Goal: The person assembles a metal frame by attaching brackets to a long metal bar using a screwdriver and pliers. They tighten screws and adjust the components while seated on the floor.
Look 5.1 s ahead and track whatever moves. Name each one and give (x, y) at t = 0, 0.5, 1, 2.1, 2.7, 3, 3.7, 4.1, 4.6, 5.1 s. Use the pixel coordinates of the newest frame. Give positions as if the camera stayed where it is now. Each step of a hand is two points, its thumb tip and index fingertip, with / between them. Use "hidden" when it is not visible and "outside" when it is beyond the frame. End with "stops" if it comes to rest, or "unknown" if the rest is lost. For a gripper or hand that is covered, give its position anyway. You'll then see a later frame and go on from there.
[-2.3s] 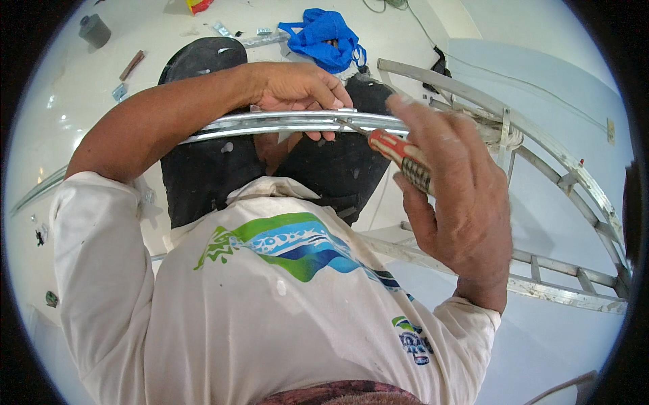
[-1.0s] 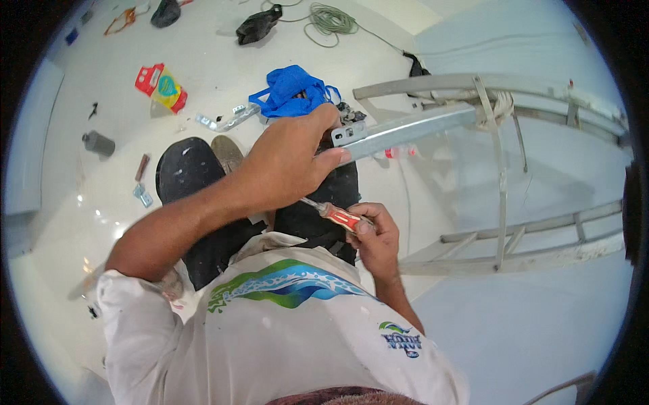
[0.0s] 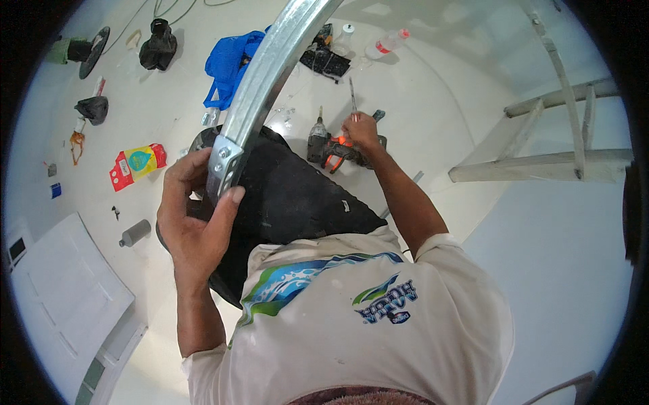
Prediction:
long metal bar with bracket: (243, 122) (241, 131) (233, 146) (233, 146) (242, 126) (247, 121) (253, 123) stops
red-handled screwdriver: (355, 109) (292, 106) (286, 106) (359, 153) (342, 141) (306, 151) (289, 155) stops
left hand: (236, 191)/(206, 153) (224, 226)/(182, 166) (179, 236)/(148, 216) (247, 238)/(245, 228) (216, 171)/(212, 154) (217, 169)/(212, 151) (226, 176)/(217, 156) stops
right hand: (340, 121)/(342, 121) (292, 110)/(296, 111) (291, 114)/(294, 114) (326, 211)/(316, 186) (325, 167)/(324, 157) (291, 162)/(260, 129) (271, 150)/(254, 141) (276, 152)/(254, 137) stops

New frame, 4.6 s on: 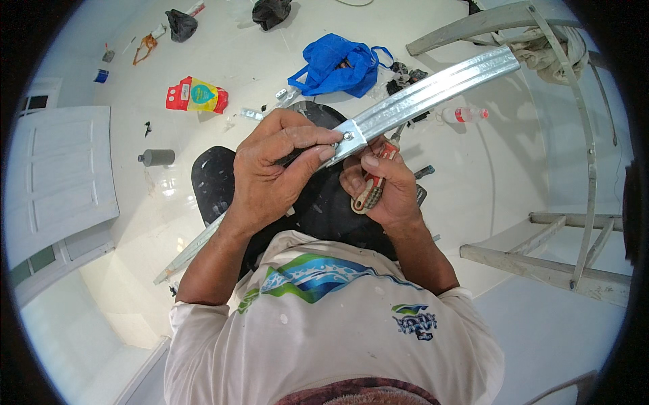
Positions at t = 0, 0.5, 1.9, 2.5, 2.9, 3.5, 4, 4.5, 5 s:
long metal bar with bracket: (363, 128) (362, 129) (363, 132) (365, 132) (357, 137) (337, 127) (345, 128) (326, 124) (280, 82)
red-handled screwdriver: (379, 167) (381, 166) (382, 167) (382, 166) (385, 165) (421, 146) (409, 158) (408, 170) (387, 184)
left hand: (324, 155)/(333, 136) (325, 154)/(330, 138) (325, 154)/(331, 140) (329, 156)/(332, 141) (322, 172)/(317, 117) (308, 176)/(291, 116) (310, 143)/(319, 120) (309, 116)/(313, 107) (281, 70)/(301, 61)
right hand: (369, 161)/(357, 136) (371, 160)/(358, 136) (373, 163)/(358, 138) (377, 164)/(361, 142) (375, 165)/(357, 136) (409, 156)/(408, 156) (403, 171)/(405, 171) (408, 186)/(413, 165) (390, 227)/(408, 208)

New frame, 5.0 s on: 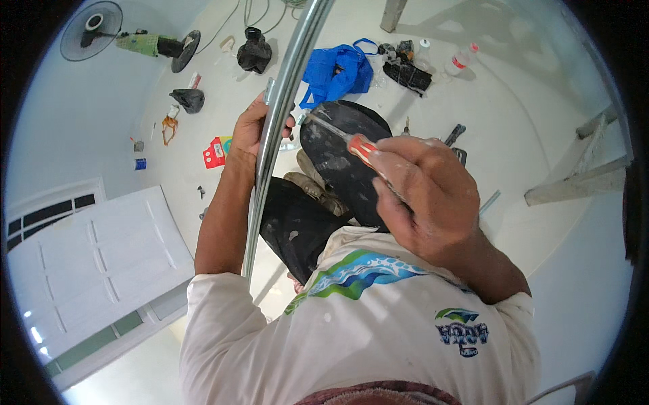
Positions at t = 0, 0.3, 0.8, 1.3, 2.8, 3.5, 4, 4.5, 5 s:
long metal bar with bracket: (278, 111) (277, 110) (275, 108) (277, 107) (296, 104) (301, 104) (302, 106) (303, 105) (307, 109)
red-handled screwdriver: (360, 147) (332, 134) (319, 118) (332, 122) (359, 134) (359, 131) (364, 131) (364, 125) (362, 142)
left hand: (271, 103)/(285, 88) (269, 101)/(282, 90) (268, 100)/(280, 92) (266, 102)/(280, 91) (280, 105)/(284, 97) (284, 103)/(289, 98) (284, 103)/(289, 97) (287, 102)/(293, 95) (290, 105)/(295, 98)
right hand: (391, 185)/(381, 158) (358, 175)/(345, 151) (328, 157)/(330, 140) (341, 149)/(343, 128) (387, 133)/(378, 135) (393, 129)/(388, 121) (398, 123)/(385, 127) (401, 116)/(391, 114) (395, 133)/(385, 140)

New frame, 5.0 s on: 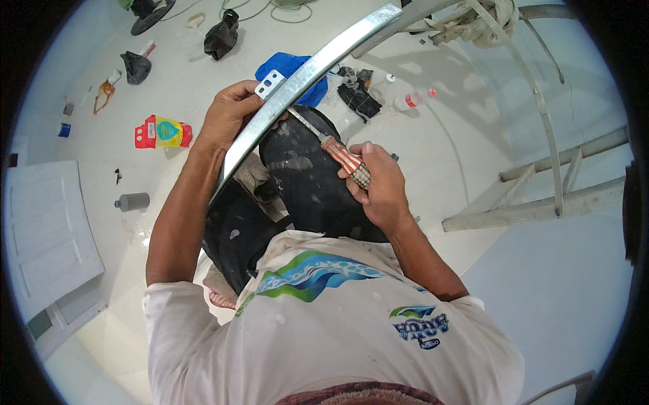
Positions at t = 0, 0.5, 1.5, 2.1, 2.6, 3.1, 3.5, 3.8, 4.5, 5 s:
long metal bar with bracket: (277, 104) (269, 107) (297, 110) (289, 113) (281, 109) (276, 110) (276, 113) (276, 112) (279, 122) (279, 122)
red-handled screwdriver: (335, 149) (337, 149) (367, 147) (373, 144) (392, 152) stops
orange-handled pliers: (365, 173) (365, 173) (365, 173) (365, 173) (365, 173) (365, 173) (365, 173) (365, 173) (362, 167) (347, 169)
black cordless drill: (404, 182) (404, 182) (404, 182) (404, 182) (404, 182) (390, 159) (412, 185) (414, 196) (389, 192) (389, 192)
left hand: (266, 95)/(272, 89) (264, 95)/(271, 88) (277, 123)/(280, 110) (266, 117)/(272, 105) (243, 137)/(238, 115) (246, 134)/(245, 114) (249, 139)/(245, 120) (243, 130)/(240, 111) (226, 140)/(221, 121) (344, 222)/(334, 196)
right hand: (366, 148)/(349, 153) (347, 161)/(337, 157) (365, 160)/(374, 157) (364, 156)/(374, 145) (389, 156)/(398, 157) (349, 185)/(355, 170) (380, 210)/(393, 202) (380, 221)/(392, 214) (355, 178)/(362, 174) (327, 182)/(330, 168)

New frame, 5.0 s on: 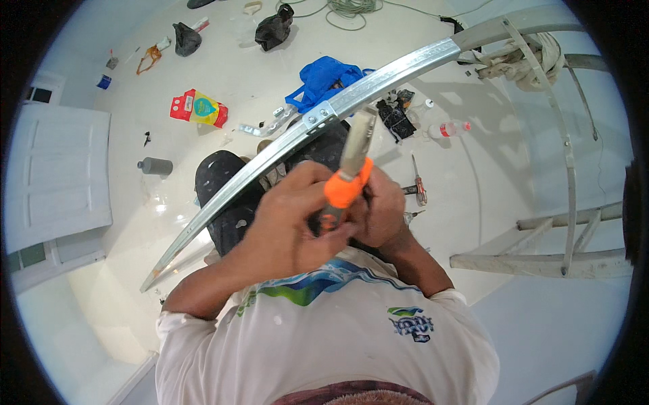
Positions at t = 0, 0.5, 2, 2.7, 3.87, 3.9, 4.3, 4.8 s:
long metal bar with bracket: (309, 125) (309, 125) (328, 118) (330, 116) (283, 128) stops
red-handled screwdriver: (419, 183) (419, 183) hidden (417, 181) (379, 198) (375, 198) (363, 198) (349, 193)
orange-handled pliers: (348, 177) (250, 169) (269, 139) (269, 134) (256, 136) (258, 136) (261, 135) (263, 137)
left hand: (349, 235)/(345, 207) (240, 218)/(253, 170) (242, 170)/(247, 156) (239, 165)/(250, 127) (224, 163)/(261, 147) (225, 162)/(264, 148) (229, 157)/(268, 147) (231, 156)/(270, 150)
right hand: (342, 192)/(349, 180) (325, 185)/(318, 166) (404, 131)/(398, 124) (413, 167)/(419, 168) (376, 232)/(389, 203) (365, 236)/(376, 205) (354, 215)/(355, 193) (344, 210)/(343, 179)

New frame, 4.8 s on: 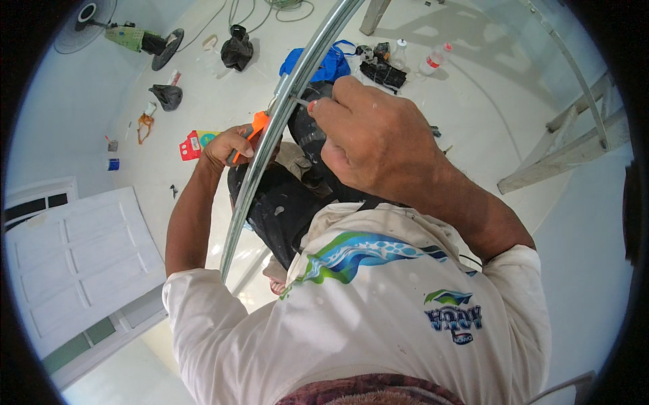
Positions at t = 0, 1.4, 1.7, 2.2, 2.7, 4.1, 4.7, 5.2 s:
long metal bar with bracket: (279, 116) (292, 116) (292, 119) (292, 123) (291, 120) (291, 124) (291, 119) (293, 118)
red-handled screwdriver: (312, 106) (359, 114) (357, 108) (363, 120) (357, 115) (362, 113) (352, 116) (349, 115)
orange-handled pliers: (259, 124) (271, 122) stops
left hand: (244, 155)/(277, 139) (281, 158)/(274, 129) (286, 160)/(273, 125) (286, 162)/(274, 128) (285, 162)/(278, 125) stops
right hand: (338, 139)/(321, 112) (370, 115)/(367, 123) (365, 114)/(374, 113) (364, 123)/(369, 125) (363, 114)/(367, 111) (368, 109)/(367, 122) (359, 120)/(357, 113) (350, 123)/(362, 111)

